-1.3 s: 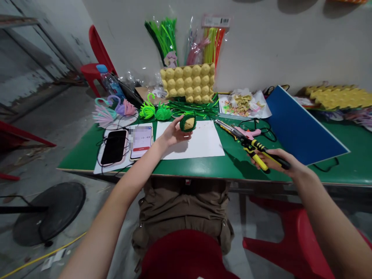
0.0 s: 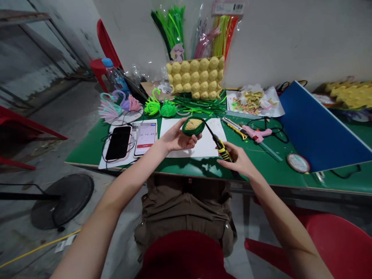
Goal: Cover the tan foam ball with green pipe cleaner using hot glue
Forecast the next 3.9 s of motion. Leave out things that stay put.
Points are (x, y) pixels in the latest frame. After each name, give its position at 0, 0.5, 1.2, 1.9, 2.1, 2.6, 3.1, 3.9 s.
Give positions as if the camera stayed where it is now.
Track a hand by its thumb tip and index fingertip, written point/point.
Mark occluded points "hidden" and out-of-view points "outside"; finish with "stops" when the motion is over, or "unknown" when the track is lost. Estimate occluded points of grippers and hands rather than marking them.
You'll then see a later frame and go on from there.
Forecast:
tan foam ball wrapped in green: (194, 126) (191, 128) (188, 130) (186, 124) (192, 119) (195, 122) stops
yellow and black snips: (219, 144) (218, 146) (217, 150) (214, 140) (211, 140) stops
left hand: (191, 118)/(198, 128) (190, 117)/(197, 130) (185, 126)/(194, 131) (182, 113)/(191, 122) (187, 108)/(196, 117) (190, 112)/(198, 121) stops
right hand: (215, 161)/(215, 149) (215, 164)/(214, 155) (213, 161)/(215, 161) (209, 151)/(215, 146) (205, 139)/(210, 132) (204, 123)/(204, 121) stops

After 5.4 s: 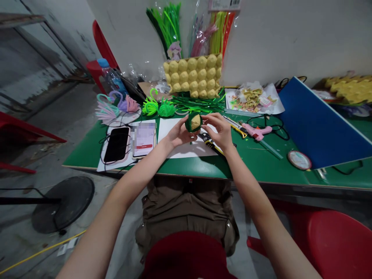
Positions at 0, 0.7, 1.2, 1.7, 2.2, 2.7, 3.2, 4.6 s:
tan foam ball wrapped in green: (194, 122) (193, 121) (193, 123) (192, 122) (197, 120) (200, 118) (196, 121) (179, 112)
pink hot glue gun: (255, 132) (255, 132) (255, 132) (255, 132) (255, 132) (255, 132) (255, 132) (250, 126)
left hand: (189, 112)/(198, 121) (188, 113)/(198, 121) (188, 114)/(197, 124) (190, 119)/(196, 122) (198, 131)/(192, 112) (200, 124)/(194, 112) (205, 131)/(196, 111) (184, 112)/(182, 117)
right hand: (201, 126)/(199, 119) (200, 128)/(198, 120) (199, 130)/(198, 119) (204, 128)/(202, 118) (200, 127)/(201, 117) (199, 127)/(208, 117) (197, 130)/(205, 122) (245, 127)/(242, 125)

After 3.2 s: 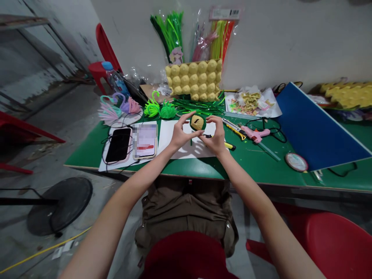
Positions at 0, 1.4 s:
tan foam ball wrapped in green: (198, 122) (181, 114)
pink hot glue gun: (253, 135) (249, 129)
left hand: (205, 133)/(197, 113) (185, 114)/(183, 119)
right hand: (198, 131)/(206, 124) (244, 130)/(241, 127)

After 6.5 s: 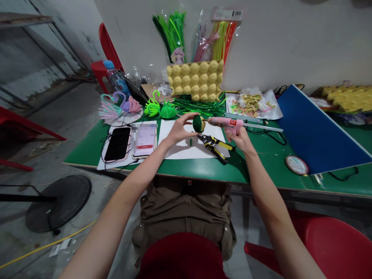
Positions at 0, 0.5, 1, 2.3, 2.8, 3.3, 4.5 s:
pink hot glue gun: (230, 124) (230, 124) (231, 125) (250, 141) stops
long green pipe cleaner: hidden hidden hidden (211, 88) (247, 50) (315, 77) (209, 122)
left hand: (201, 135)/(199, 115) (201, 136)/(201, 117) (200, 135)/(197, 113) (198, 132)/(192, 118) (198, 131)/(192, 117) (196, 125)/(192, 117) (198, 128)/(199, 124)
right hand: (222, 129)/(216, 124) (222, 129)/(217, 124) (227, 132)/(224, 132) (231, 72)/(229, 72) (270, 25)/(269, 28) outside (204, 122)/(203, 125)

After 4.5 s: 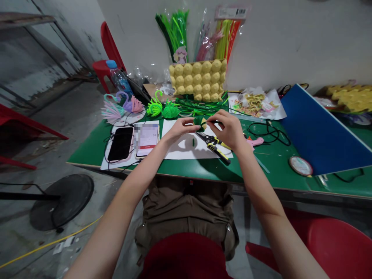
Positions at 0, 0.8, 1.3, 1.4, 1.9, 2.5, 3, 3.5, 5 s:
tan foam ball wrapped in green: (200, 122) (201, 123) (201, 122) (201, 123) (201, 123) (201, 125) (202, 126) (203, 128) (189, 120)
long green pipe cleaner: (213, 122) (215, 121) (215, 121) (215, 121) (215, 121) (215, 123) (216, 121) (218, 120) (207, 116)
left hand: (201, 128)/(202, 124) (201, 130)/(201, 121) (201, 127)/(200, 124) (201, 127)/(199, 122) (201, 126)/(196, 124) (202, 132)/(200, 124) (203, 135)/(203, 123) (201, 139)/(205, 121) (179, 118)/(196, 114)
right hand: (207, 122)/(206, 125) (208, 121)/(208, 124) (209, 121)/(208, 123) (209, 121)/(208, 124) (209, 121)/(208, 124) (208, 125)/(208, 126) (210, 123)/(212, 125) (210, 122)/(212, 124) (205, 118)/(199, 119)

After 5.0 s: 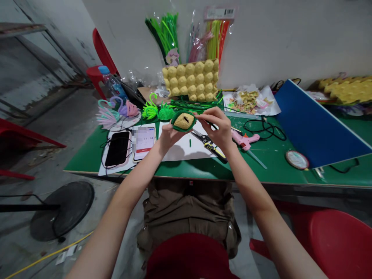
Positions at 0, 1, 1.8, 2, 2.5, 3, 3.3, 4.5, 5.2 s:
tan foam ball wrapped in green: (184, 121) (197, 125) (200, 126) (201, 125) stops
long green pipe cleaner: (201, 116) (207, 123) hidden hidden hidden hidden hidden hidden hidden
left hand: (173, 120)/(190, 115) (198, 141)/(197, 116) (200, 140)/(200, 117) (201, 138)/(202, 118) (203, 140)/(203, 119) (201, 135)/(202, 119) (201, 134)/(203, 114) (192, 124)/(197, 121) (197, 125)/(198, 122)
right hand: (199, 118)/(193, 120) (206, 125)/(207, 121) (207, 129)/(208, 121) (199, 133)/(201, 116) (199, 134)/(197, 121) (195, 132)/(201, 119) stops

